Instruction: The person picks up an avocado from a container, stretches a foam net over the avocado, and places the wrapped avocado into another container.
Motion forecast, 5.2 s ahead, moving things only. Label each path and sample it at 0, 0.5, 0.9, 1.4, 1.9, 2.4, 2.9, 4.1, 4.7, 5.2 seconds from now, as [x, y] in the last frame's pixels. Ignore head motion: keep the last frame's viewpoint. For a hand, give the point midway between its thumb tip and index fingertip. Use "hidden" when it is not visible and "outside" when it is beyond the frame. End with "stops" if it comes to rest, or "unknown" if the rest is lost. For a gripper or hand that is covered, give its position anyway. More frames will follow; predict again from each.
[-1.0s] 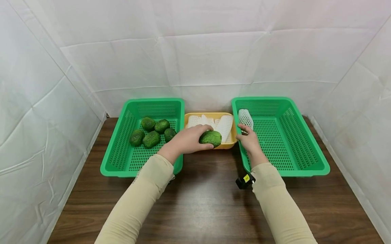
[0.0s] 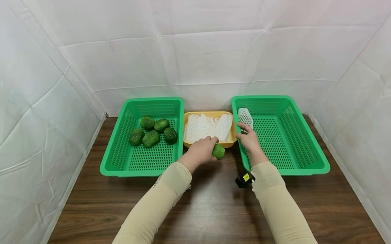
green avocado: [216, 151] [217, 160] [217, 160] [217, 161] [213, 162] stops
white foam net sleeve: [223, 127] [223, 127] [223, 127] [223, 127] [223, 127] [223, 127] [222, 123] [222, 127] [215, 125] [209, 125]
left hand: [219, 151] [218, 158] [218, 158] [219, 159] [214, 142] [192, 140] [191, 140] [191, 139] [190, 139] [188, 134]

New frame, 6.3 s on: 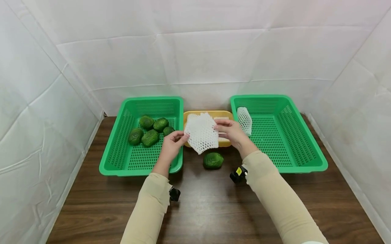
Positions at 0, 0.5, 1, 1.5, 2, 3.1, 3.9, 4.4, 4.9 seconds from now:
green avocado: [213, 161] [213, 161] [213, 161] [213, 161] [213, 161] [209, 160] [218, 124] [212, 112] [210, 115]
right hand: [215, 125] [209, 126] [202, 131] [212, 126] [206, 129] [208, 160] [215, 121] [215, 105] [212, 108]

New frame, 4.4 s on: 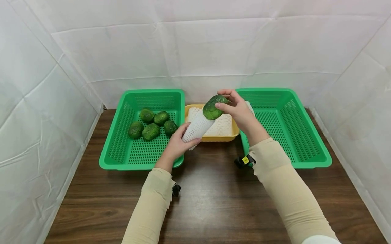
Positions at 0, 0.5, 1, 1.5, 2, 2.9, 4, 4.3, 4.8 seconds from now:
green avocado: [214, 107] [213, 109] [212, 112] [207, 113] [205, 114] [204, 116] [197, 128] [196, 129] [194, 131]
white foam net sleeve: [198, 128] [198, 130] [198, 131] [197, 130] [197, 134] [198, 137] [194, 140] stops
right hand: [218, 99] [214, 103] [212, 106] [208, 109] [208, 108] [207, 111] [203, 119] [203, 118] [201, 122]

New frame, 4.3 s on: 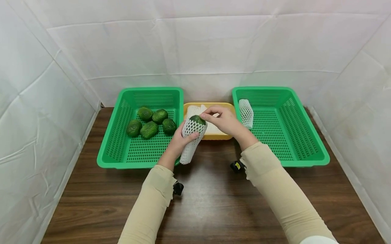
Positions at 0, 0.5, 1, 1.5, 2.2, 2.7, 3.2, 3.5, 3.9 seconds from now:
green avocado: [195, 127] [193, 130] [192, 132] [191, 135] [191, 138] [192, 141] [198, 126] [198, 123] [233, 95]
white foam net sleeve: [192, 139] [191, 140] [190, 140] [189, 140] [189, 140] [191, 141] [197, 128] [198, 124] [232, 95]
left hand: [198, 125] [198, 124] [197, 124] [195, 122] [196, 122] [197, 123] [193, 119] [193, 118] [190, 121]
right hand: [202, 117] [200, 121] [199, 122] [197, 125] [197, 129] [198, 131] [206, 109] [203, 121] [233, 96]

